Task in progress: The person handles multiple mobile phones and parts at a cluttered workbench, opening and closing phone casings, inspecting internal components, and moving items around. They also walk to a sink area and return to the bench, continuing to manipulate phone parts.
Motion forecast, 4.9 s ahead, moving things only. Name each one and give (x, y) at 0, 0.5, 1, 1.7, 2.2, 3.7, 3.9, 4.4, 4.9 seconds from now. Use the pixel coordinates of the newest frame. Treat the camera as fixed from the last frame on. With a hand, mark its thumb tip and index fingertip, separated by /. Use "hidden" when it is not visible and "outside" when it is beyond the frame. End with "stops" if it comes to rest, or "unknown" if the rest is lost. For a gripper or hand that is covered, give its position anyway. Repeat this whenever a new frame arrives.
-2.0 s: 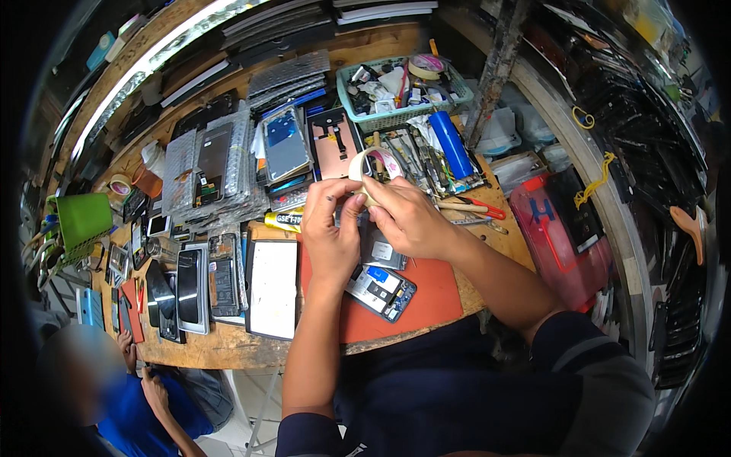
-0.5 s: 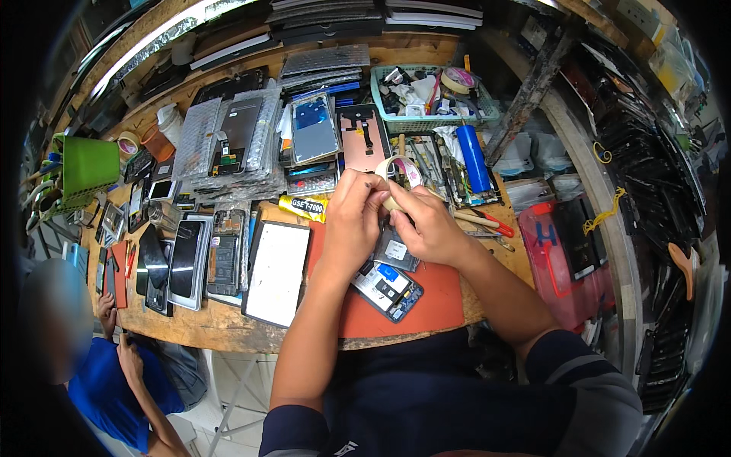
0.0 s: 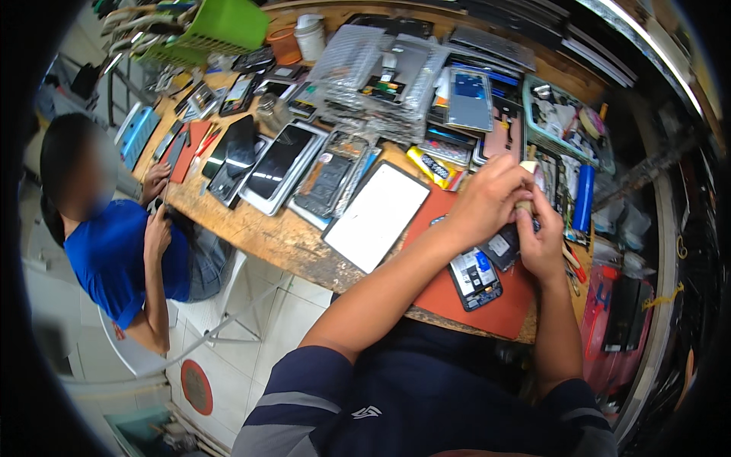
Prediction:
masking tape roll with pink core: (529, 181) (533, 174) (540, 176) (540, 174) (550, 114) stops
black phone with exposed back: (329, 174) (329, 174) (329, 174) (329, 174) (329, 174) (389, 208) (394, 210) (395, 216) (337, 219)
strip of masking tape: hidden hidden hidden (492, 162) (394, 219) (396, 171) (396, 172) (406, 172) hidden
left hand: (524, 195)/(524, 185) (528, 189)/(527, 179) (515, 193)/(522, 188) (507, 174)/(511, 180) (382, 208)/(381, 207) (396, 241)/(384, 189) (394, 245)/(388, 183) (397, 249)/(382, 181) (284, 213)/(365, 186)
right hand: (521, 212)/(526, 175) (525, 209)/(529, 174) (526, 205)/(529, 176) (570, 171)/(556, 177) (404, 223)/(408, 203) (393, 175)/(419, 146) (404, 144)/(406, 167) (380, 178)/(397, 182) (462, 216)/(445, 227)

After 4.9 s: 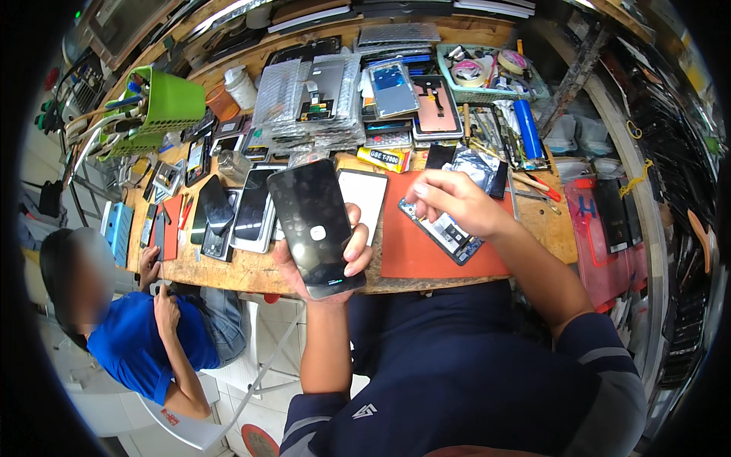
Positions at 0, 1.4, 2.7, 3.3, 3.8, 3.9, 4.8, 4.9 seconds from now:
masking tape roll with pink core: (468, 72) (468, 72) (468, 72) (468, 72) (476, 51) (487, 55) (471, 129) (471, 130)
black phone with exposed back: (316, 228) (299, 196) stops
phone battery in plastic bag: (477, 173) (462, 178) (506, 173) stops
left hand: (273, 240)/(328, 194) (422, 228)/(417, 206) (424, 272)/(422, 259) (421, 237)/(406, 223) (381, 225)/(380, 220) (394, 191)/(394, 190) (449, 151)/(445, 131) (448, 149)/(443, 131)
right hand: (417, 187)/(409, 203) (466, 199)/(499, 162) (449, 235)/(449, 229) (467, 85)/(463, 81) (474, 64)/(474, 60) (483, 64)/(482, 64) (460, 160)/(458, 129) (461, 163)/(455, 139)

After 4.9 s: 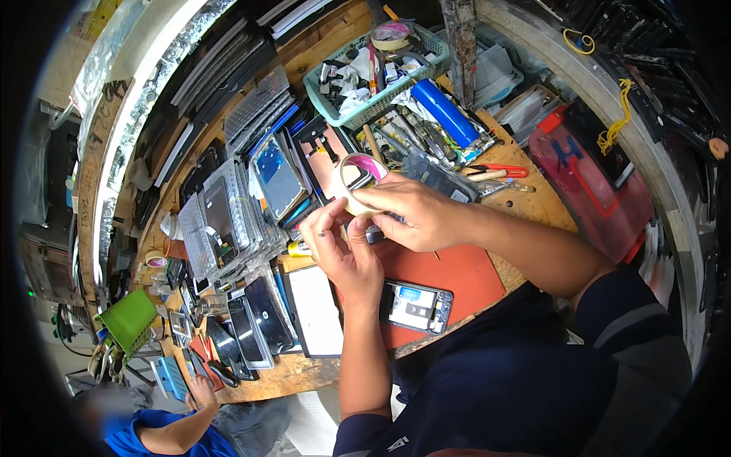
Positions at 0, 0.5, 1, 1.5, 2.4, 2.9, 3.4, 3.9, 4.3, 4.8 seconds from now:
masking tape roll with pink core: (363, 183) (365, 187) (363, 188) (362, 185) (397, 140) (388, 140) (381, 153) (380, 157) hidden hidden
strip of masking tape: hidden hidden hidden hidden (294, 300) (356, 309) (359, 307) (360, 307) (364, 304) (369, 301)
left hand: (356, 214)/(338, 201) (355, 214)/(350, 214) (355, 214)/(348, 218) (344, 213)/(341, 218) (270, 314)/(276, 305) (363, 309)/(347, 304) (364, 309)/(347, 307) (323, 309)/(317, 303) (397, 321)/(360, 298) (307, 365)/(301, 359)
right hand: (379, 220)/(355, 200) (379, 229)/(355, 204) (378, 229)/(351, 202) (380, 228)/(349, 202) (403, 126)/(404, 147) (396, 142)/(409, 155) (386, 154)/(395, 163) (386, 160)/(395, 166) (345, 82)/(345, 45) (419, 326)/(415, 292)

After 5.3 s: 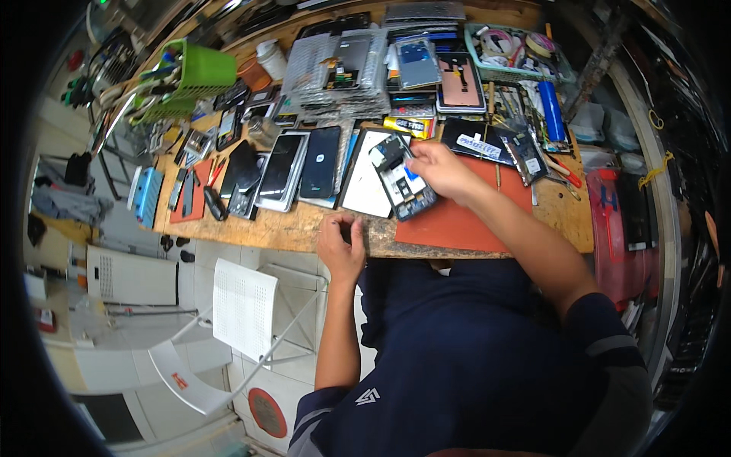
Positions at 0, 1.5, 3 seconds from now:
left hand: (358, 220)/(348, 220) outside outside
right hand: (405, 164)/(403, 162) (233, 397)/(234, 394) outside

